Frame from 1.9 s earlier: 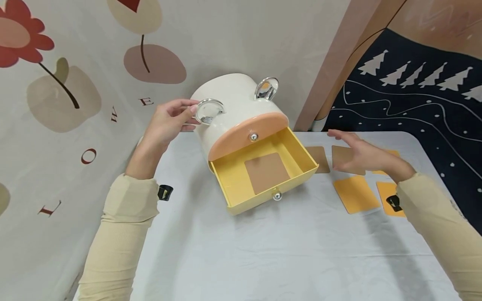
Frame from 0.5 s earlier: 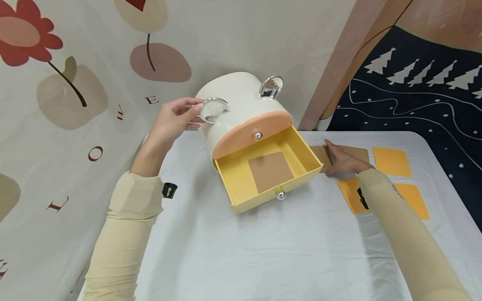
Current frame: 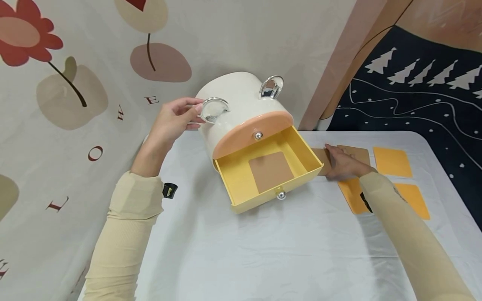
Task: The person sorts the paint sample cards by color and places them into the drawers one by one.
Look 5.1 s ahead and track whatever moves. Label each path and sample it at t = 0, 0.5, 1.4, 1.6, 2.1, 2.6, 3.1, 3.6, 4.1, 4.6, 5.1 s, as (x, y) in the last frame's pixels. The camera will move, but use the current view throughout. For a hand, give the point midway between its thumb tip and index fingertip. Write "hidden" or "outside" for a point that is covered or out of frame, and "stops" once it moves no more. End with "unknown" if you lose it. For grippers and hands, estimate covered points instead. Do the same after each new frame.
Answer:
brown paint sample card: (322, 160) (326, 162) (333, 138) (314, 144) (283, 157) (268, 172) stops
right hand: (320, 160) (328, 160) (347, 133) (329, 139) (291, 151) (300, 147) (336, 141) (355, 154) (352, 159) (345, 154) (341, 154)

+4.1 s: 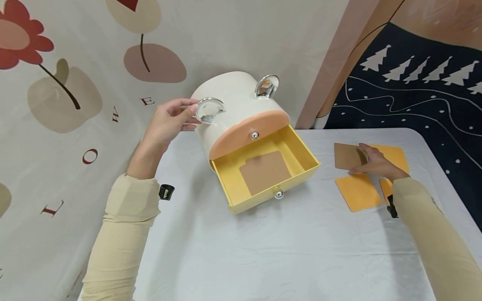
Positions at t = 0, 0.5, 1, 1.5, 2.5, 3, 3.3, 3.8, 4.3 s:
brown paint sample card: (349, 157) (349, 157) (346, 157) (345, 157) (343, 141) (314, 139) (279, 152) (269, 167) (269, 167)
right hand: (349, 157) (342, 152) (338, 153) (340, 153) (338, 139) (307, 140) (277, 151) (270, 155) (295, 169)

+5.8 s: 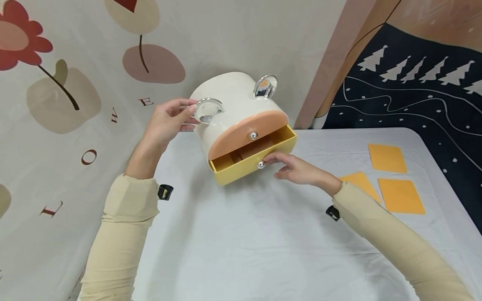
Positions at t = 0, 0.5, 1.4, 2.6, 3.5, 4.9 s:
yellow paint sample card: (361, 186) (361, 186) (361, 186) (361, 186) (354, 189) (331, 164)
green drawer: hidden (249, 167) (248, 168) (263, 180) stops
right hand: (262, 168) (255, 157) (249, 172) (298, 189) (348, 189) (328, 161)

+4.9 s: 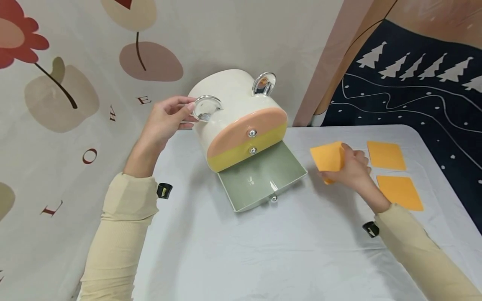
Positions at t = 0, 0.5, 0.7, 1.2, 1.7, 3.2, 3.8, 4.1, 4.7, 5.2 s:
yellow paint sample card: (330, 161) (275, 165) (263, 169) (264, 184) (264, 184) (264, 184) (264, 184) (264, 184) (264, 184) hidden
yellow paint sample card: (400, 192) (400, 192) (400, 192) (400, 192) (400, 192) (384, 182) (318, 161) (283, 164) (260, 176) (266, 180)
right hand: (326, 159) (272, 163) (260, 167) (275, 161) (346, 156) (384, 183) (317, 158) (283, 164) (258, 168) (286, 155)

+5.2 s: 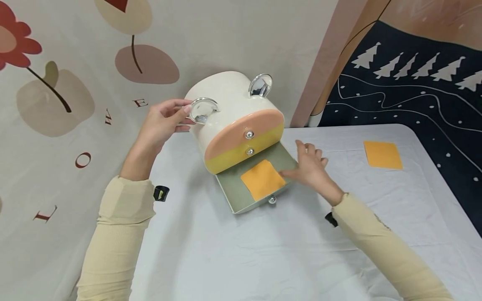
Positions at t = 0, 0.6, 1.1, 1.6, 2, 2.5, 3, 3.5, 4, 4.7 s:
yellow paint sample card: (383, 155) (383, 155) (382, 153) (380, 152) (380, 152) (374, 158) (351, 150) (294, 158) (262, 168) (263, 179)
right hand: (283, 156) (357, 151) (384, 159) (380, 158) (379, 157) (375, 165) (352, 156) (295, 163) (263, 173) (288, 172)

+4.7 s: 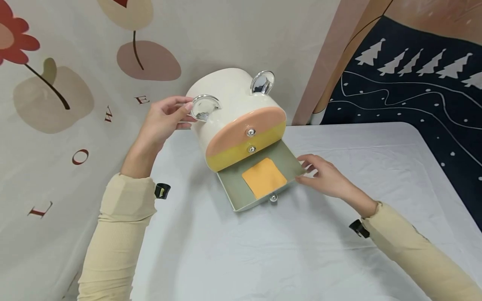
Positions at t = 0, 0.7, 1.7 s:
green drawer: (262, 176) (262, 176) (250, 163)
right hand: (290, 170) (275, 202) (254, 168)

